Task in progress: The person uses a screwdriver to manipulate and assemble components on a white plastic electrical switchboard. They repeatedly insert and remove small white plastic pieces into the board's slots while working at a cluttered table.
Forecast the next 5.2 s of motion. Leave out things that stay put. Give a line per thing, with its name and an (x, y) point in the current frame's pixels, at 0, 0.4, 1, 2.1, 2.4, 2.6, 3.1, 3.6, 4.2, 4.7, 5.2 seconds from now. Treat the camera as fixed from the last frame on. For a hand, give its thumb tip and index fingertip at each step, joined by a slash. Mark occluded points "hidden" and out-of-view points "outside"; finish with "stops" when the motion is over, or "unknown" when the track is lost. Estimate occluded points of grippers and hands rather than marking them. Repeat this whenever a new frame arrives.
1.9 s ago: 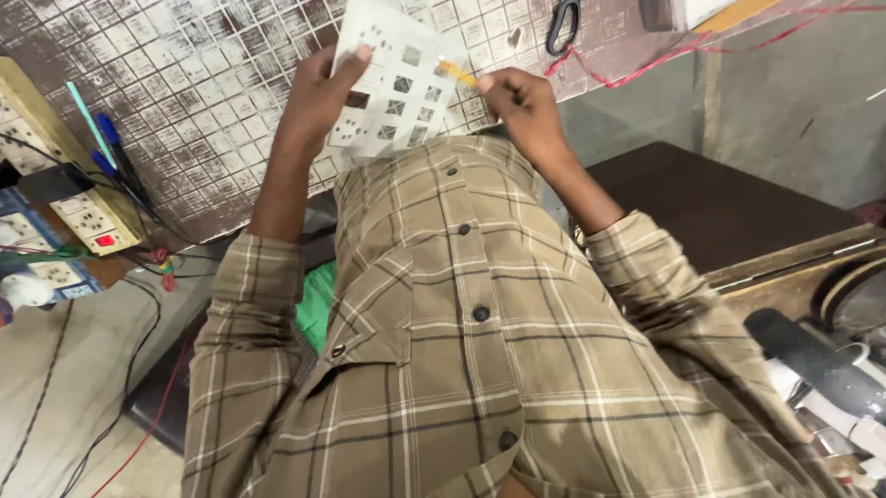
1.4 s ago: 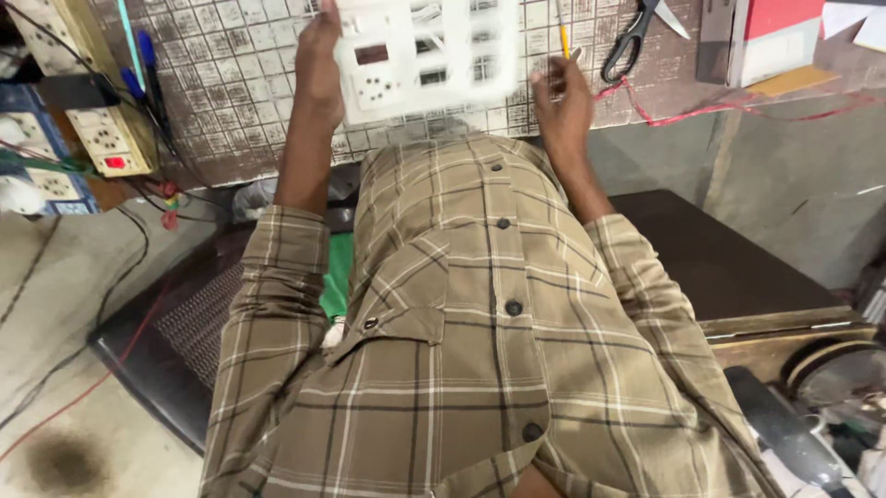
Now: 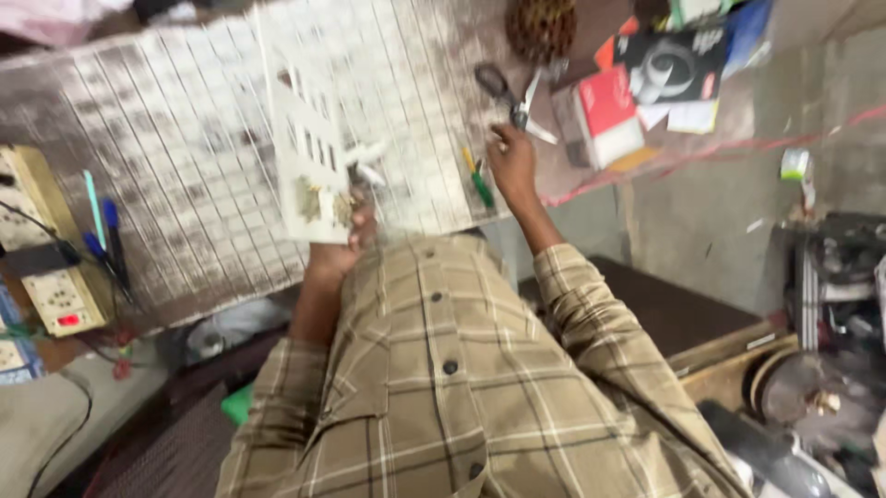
white plastic switchboard plate: (305, 131) (363, 107) (410, 101) (416, 152) (419, 151) (421, 140) (438, 149) (490, 142) (471, 144) (462, 135) (493, 131)
green and yellow screwdriver: (473, 169) (473, 169) (495, 151) (487, 184) (482, 183) (490, 174) (510, 184) (536, 180) (566, 176) (584, 168) hidden
left hand: (322, 182)/(359, 193) (372, 152)/(437, 147) (398, 147)/(495, 123) (407, 179)/(394, 164) (414, 179)/(398, 157) (416, 172)/(398, 145) (426, 185)/(400, 107) (448, 128)/(427, 110) (458, 195)/(436, 172) (446, 183)/(421, 166) (448, 178)/(412, 112)
right hand: (487, 135)/(491, 120) (510, 135)/(525, 115) (491, 152)/(489, 134) (485, 186)/(472, 167) (474, 185)/(462, 168) (473, 170)/(471, 151) (496, 155)/(487, 161) (511, 202)/(508, 171) (557, 138)/(555, 116) (585, 148)/(578, 134) (541, 192)/(533, 182)

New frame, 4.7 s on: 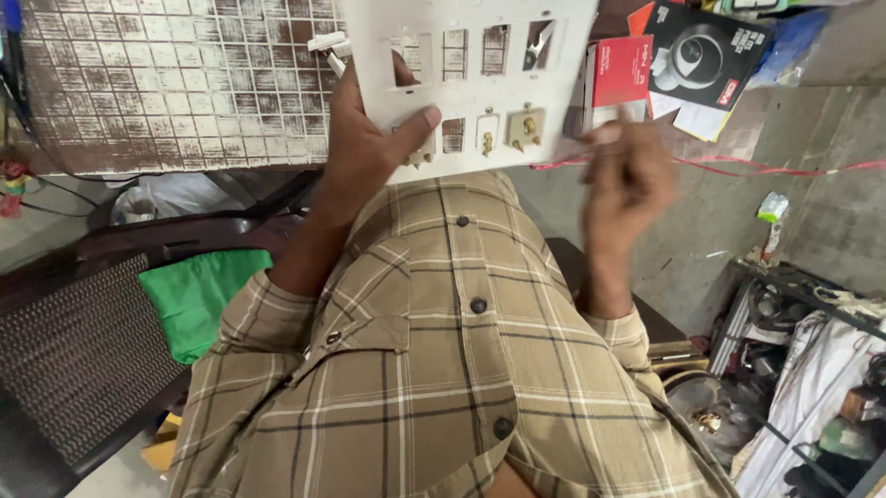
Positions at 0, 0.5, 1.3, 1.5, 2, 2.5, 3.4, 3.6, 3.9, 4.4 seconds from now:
white plastic switchboard plate: (471, 55) (509, 64) (514, 52) (490, 20) (441, 33) (397, 156) (424, 70) (419, 87) (421, 85) (432, 93)
green and yellow screwdriver: (598, 145) hidden hidden hidden (540, 86) (531, 81) (499, 114) (466, 124) (474, 117) (481, 108)
left hand: (434, 111)/(408, 79) (438, 105)/(417, 3) (436, 113)/outside (433, 48)/(456, 14) (446, 72)/(482, 47) (428, 56)/(447, 34) (423, 75)/(414, 27) (409, 62)/(406, 32) (411, 44)/(404, 23) (423, 64)/(419, 50)
right hand: (609, 121)/(607, 101) (538, 159)/(533, 145) (543, 140)/(534, 134) (502, 129)/(495, 113) (509, 60)/(515, 47) (481, 87)/(464, 76) (484, 102)/(481, 88) (465, 136)/(459, 125) (475, 136)/(487, 117) (484, 121)/(493, 104)

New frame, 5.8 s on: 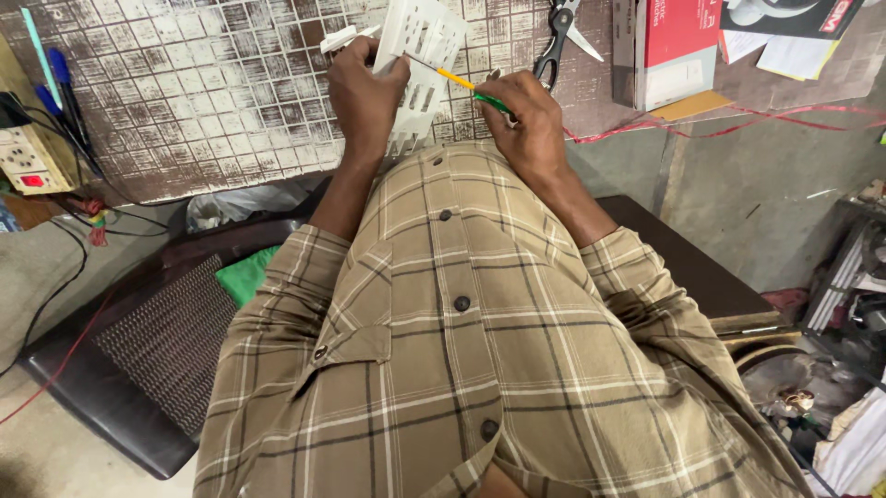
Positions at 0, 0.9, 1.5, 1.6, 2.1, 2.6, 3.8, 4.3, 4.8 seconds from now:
white plastic switchboard plate: (419, 76) (418, 68) (419, 55) (420, 58) (419, 58) (414, 41) (416, 84) stops
green and yellow screwdriver: (471, 89) (471, 81) (472, 79) (477, 79) (482, 84) (485, 39) (490, 53) (492, 49) (501, 40)
left hand: (403, 56)/(386, 50) (403, 56)/(387, 48) (405, 55)/(390, 50) (407, 56)/(392, 50) (404, 55)/(386, 51) (401, 48)/outside (417, 25)/(406, 3) (420, 25)/(410, 5) (422, 27)/(413, 10)
right hand: (482, 105)/(482, 85) (475, 92)/(485, 82) (475, 93)/(485, 79) (478, 87)/(488, 75) (481, 94)/(492, 82) (493, 61)/(502, 42) (498, 70)/(500, 47) (495, 67)/(504, 42) (504, 54)/(514, 31)

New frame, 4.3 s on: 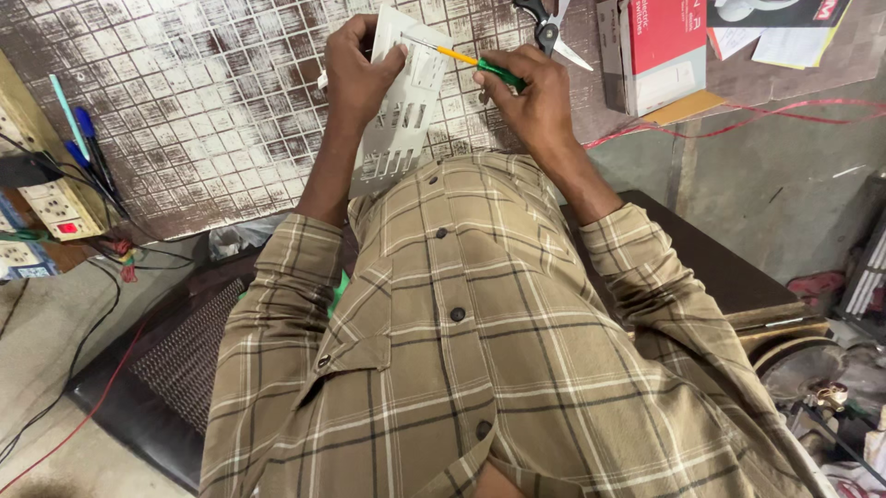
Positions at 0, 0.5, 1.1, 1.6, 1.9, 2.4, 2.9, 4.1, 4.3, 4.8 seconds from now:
green and yellow screwdriver: (473, 62) (479, 53) (485, 54) (492, 47) (498, 45) (496, 51) (501, 58) (493, 46) (486, 59) (484, 43)
left hand: (403, 46)/(393, 27) (406, 47)/(396, 31) (414, 46)/(405, 28) (414, 43)/(401, 25) (417, 40)/(404, 27) (415, 39)/(409, 29) (387, 15)/(389, 48) outside/(410, 27) outside/(404, 21) outside/(408, 17)
right hand: (478, 79)/(485, 54) (484, 66)/(490, 43) (496, 64)/(505, 60) (498, 68)/(508, 52) (504, 56)/(513, 39) (505, 59)/(511, 52) (510, 79)/(515, 58) (495, 47)/(496, 67) (495, 74)/(503, 53) (492, 48)/(498, 65)

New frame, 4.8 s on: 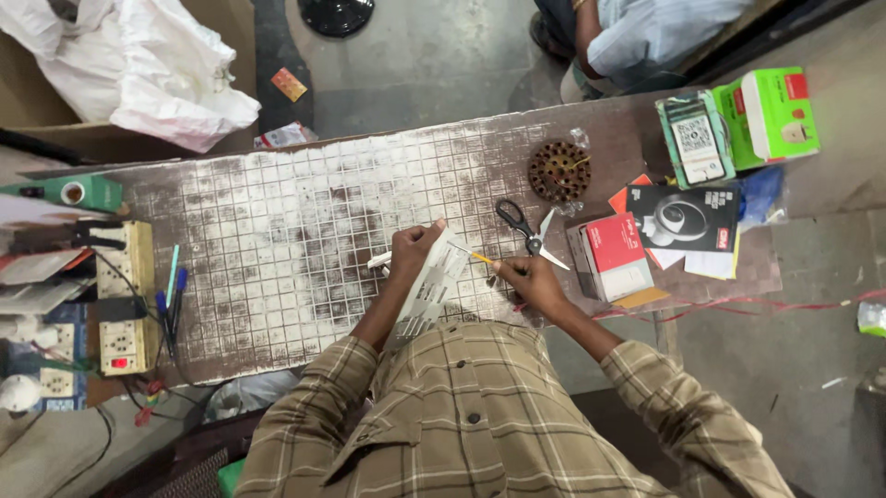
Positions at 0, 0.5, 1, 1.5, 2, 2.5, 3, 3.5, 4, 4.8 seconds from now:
left hand: (441, 224)/(441, 244) (440, 226)/(433, 232) (439, 231)/(431, 239) (434, 226)/(432, 246) (437, 225)/(431, 247) (442, 227)/(438, 250) (439, 230)/(431, 247) (443, 257)/(439, 248) stops
right hand: (497, 266)/(501, 277) (501, 276)/(503, 261) (497, 267)/(498, 284) (493, 269)/(496, 258) (497, 277)/(493, 262) (496, 270)/(497, 280) (505, 271)/(508, 259) (497, 281)/(503, 269) (500, 284)/(500, 271) (504, 287)/(500, 276)

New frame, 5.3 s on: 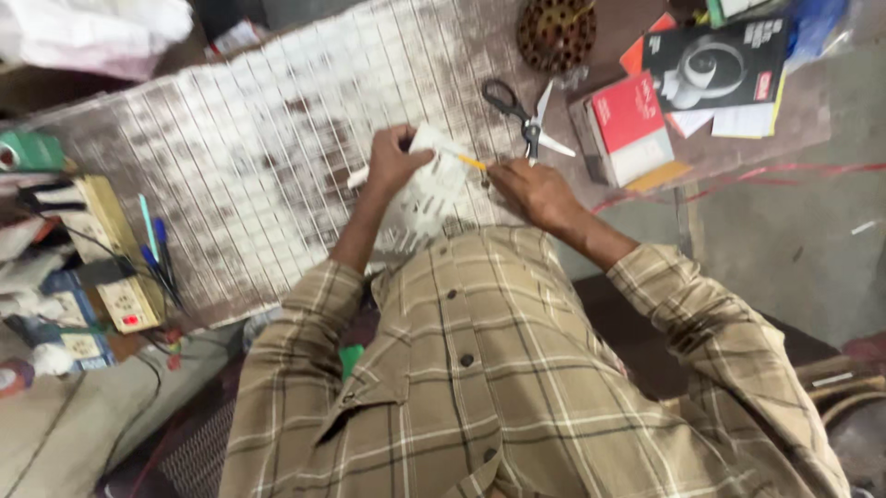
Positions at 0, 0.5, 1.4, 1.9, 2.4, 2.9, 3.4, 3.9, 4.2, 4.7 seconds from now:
white plastic switchboard plate: (426, 194) (426, 189) (427, 196) (430, 210) (415, 198) (426, 231) (433, 237) (436, 239) (436, 238) (406, 217)
green and yellow screwdriver: (486, 167) (489, 165) (485, 168) (494, 192) (498, 185) (509, 177) (503, 175) (503, 175) (503, 175) (504, 165)
left hand: (432, 150)/(425, 142) (432, 151)/(426, 145) (436, 154)/(428, 148) (435, 174)/(429, 154) (399, 179)/(389, 150) (417, 180)/(417, 184) (437, 175)/(419, 193) (444, 204)/(441, 192) (442, 220)/(431, 192) (390, 199)/(381, 186)
right hand: (494, 191)/(490, 166) (491, 175)/(497, 163) (490, 181)/(487, 166) (498, 188)/(492, 194) (502, 202)/(507, 187) (490, 188)/(496, 158) (456, 213)/(446, 182) (452, 216)/(448, 185) (460, 216)/(463, 165) (505, 167)/(504, 150)

